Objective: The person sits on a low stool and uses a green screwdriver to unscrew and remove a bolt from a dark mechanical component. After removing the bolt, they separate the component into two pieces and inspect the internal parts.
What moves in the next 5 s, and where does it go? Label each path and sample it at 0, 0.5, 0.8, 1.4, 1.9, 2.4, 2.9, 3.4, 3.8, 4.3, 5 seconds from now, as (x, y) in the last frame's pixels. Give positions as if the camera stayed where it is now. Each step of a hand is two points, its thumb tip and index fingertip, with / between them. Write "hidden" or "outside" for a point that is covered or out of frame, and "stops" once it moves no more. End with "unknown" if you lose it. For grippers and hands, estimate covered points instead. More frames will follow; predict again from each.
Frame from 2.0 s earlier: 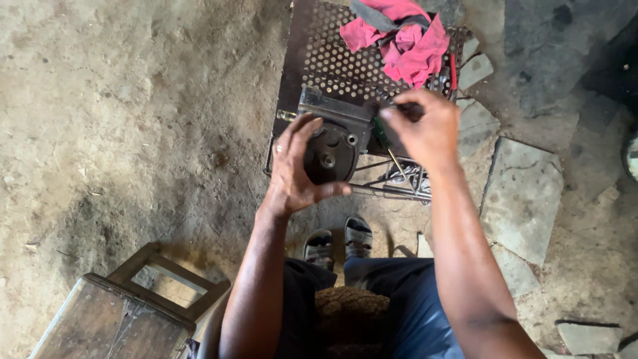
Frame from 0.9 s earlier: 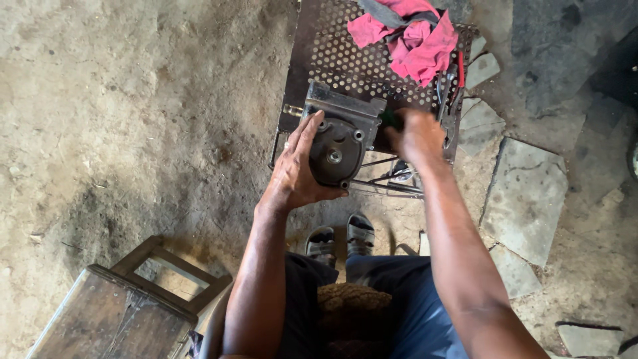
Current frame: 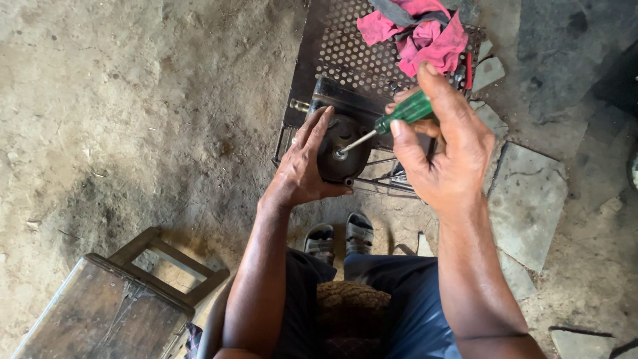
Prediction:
green-handled screwdriver: (389, 122) (367, 150) (368, 147) (371, 149) (361, 157) (362, 155) (361, 159) (366, 152) (364, 157) (373, 160) (371, 155)
right hand: (396, 120)/(426, 75) (371, 156)/(367, 134) (350, 161)/(372, 115) (364, 165)/(376, 137) (355, 178)/(371, 150) (379, 161)/(375, 145) (373, 170)/(361, 160) (385, 161)/(378, 134) (355, 179)/(374, 149) (364, 173)/(364, 168) (372, 159)/(388, 135)

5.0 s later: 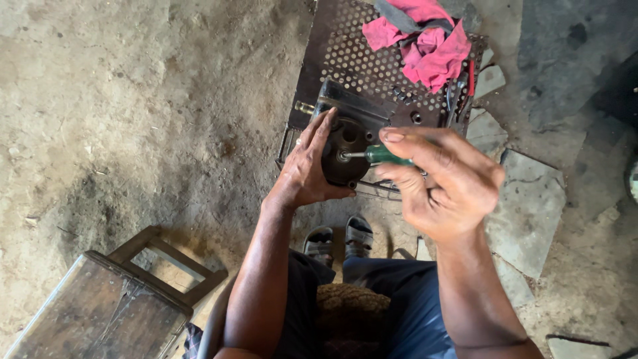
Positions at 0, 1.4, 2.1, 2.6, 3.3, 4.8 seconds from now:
green-handled screwdriver: (379, 155) hidden hidden (388, 142) (420, 155) (386, 125)
left hand: (350, 195)/(331, 106) (351, 192)/(342, 113) (351, 193)/(344, 116) (353, 193)/(332, 104) stops
right hand: (379, 159)/(396, 135) (351, 133)/(326, 148) (365, 142)/(333, 156) (378, 162)/(352, 173) (399, 189)/(380, 190) (398, 102)/(377, 81)

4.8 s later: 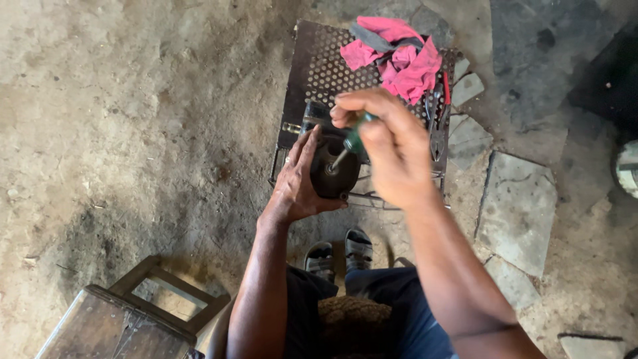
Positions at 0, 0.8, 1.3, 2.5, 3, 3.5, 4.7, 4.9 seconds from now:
green-handled screwdriver: (355, 141) (363, 155) (364, 159) (364, 153) (364, 154) (364, 160) stops
right hand: (362, 120)/(343, 102) (377, 153)/(370, 128) (352, 177)/(372, 136) (370, 170)/(377, 141) (371, 166)/(371, 140) (374, 172)/(375, 147) (372, 168)/(373, 155) (357, 182)/(366, 149)

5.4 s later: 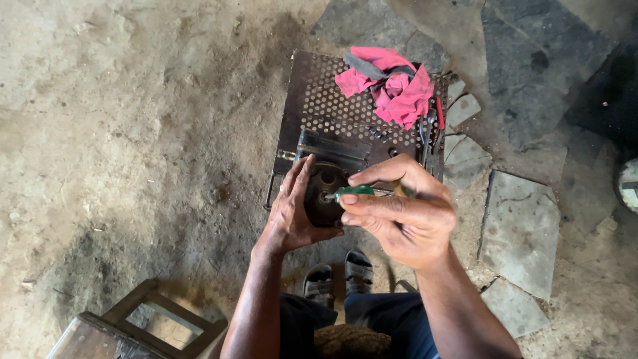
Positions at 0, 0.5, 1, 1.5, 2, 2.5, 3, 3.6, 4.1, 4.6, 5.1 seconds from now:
right hand: (348, 211)/(350, 195) (345, 209)/(348, 190) (350, 208)/(357, 187) (363, 201)/(354, 187) (359, 199)/(357, 184) (364, 204)/(357, 192) (351, 212)/(358, 189) (350, 213)/(355, 188) (344, 213)/(353, 187) (340, 213)/(349, 184) (347, 214)/(349, 187)

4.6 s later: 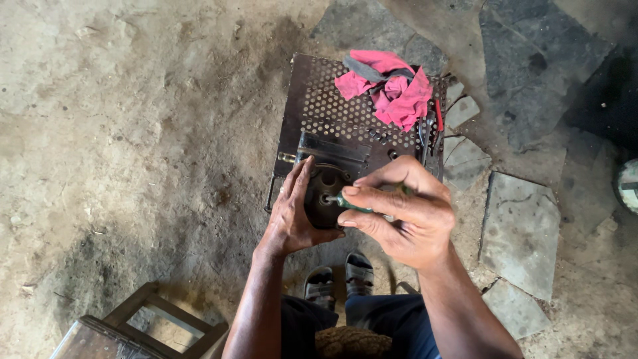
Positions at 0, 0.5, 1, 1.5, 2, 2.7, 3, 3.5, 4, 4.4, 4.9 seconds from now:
right hand: (340, 214)/(350, 186) (347, 215)/(350, 189) (348, 216)/(353, 191) (346, 217)/(351, 192) (340, 219)/(340, 188) (357, 215)/(348, 191) (349, 219)/(358, 186) (347, 225)/(356, 187) (363, 224)/(365, 192) (358, 231)/(362, 196) (362, 220)/(355, 203)

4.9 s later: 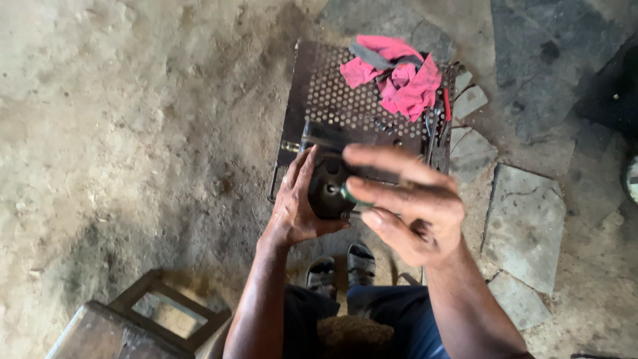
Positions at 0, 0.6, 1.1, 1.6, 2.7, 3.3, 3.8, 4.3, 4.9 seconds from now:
green-handled screwdriver: (351, 191) (350, 192) (359, 187) (360, 183) (355, 194) (355, 191) (352, 195) (415, 145) (453, 115)
round dark metal cover: (331, 185) (331, 185) (331, 185) (331, 185) (331, 185) (331, 185) (330, 190) (282, 168) (296, 159)
left hand: (344, 226)/(311, 144) (345, 226)/(311, 144) (346, 226)/(311, 145) (344, 226)/(312, 145) (347, 225)/(312, 146) (344, 232)/(316, 149) (342, 227)/(311, 149) (323, 189)/(240, 148) (325, 192)/(254, 126)
right hand: (367, 209)/(361, 192) (361, 208)/(354, 186) (356, 207)/(351, 194) (364, 198)/(357, 185) (352, 214)/(357, 185) (349, 208)/(351, 184) (344, 212)/(359, 179) (632, 114)/outside (433, 135)/(443, 130)

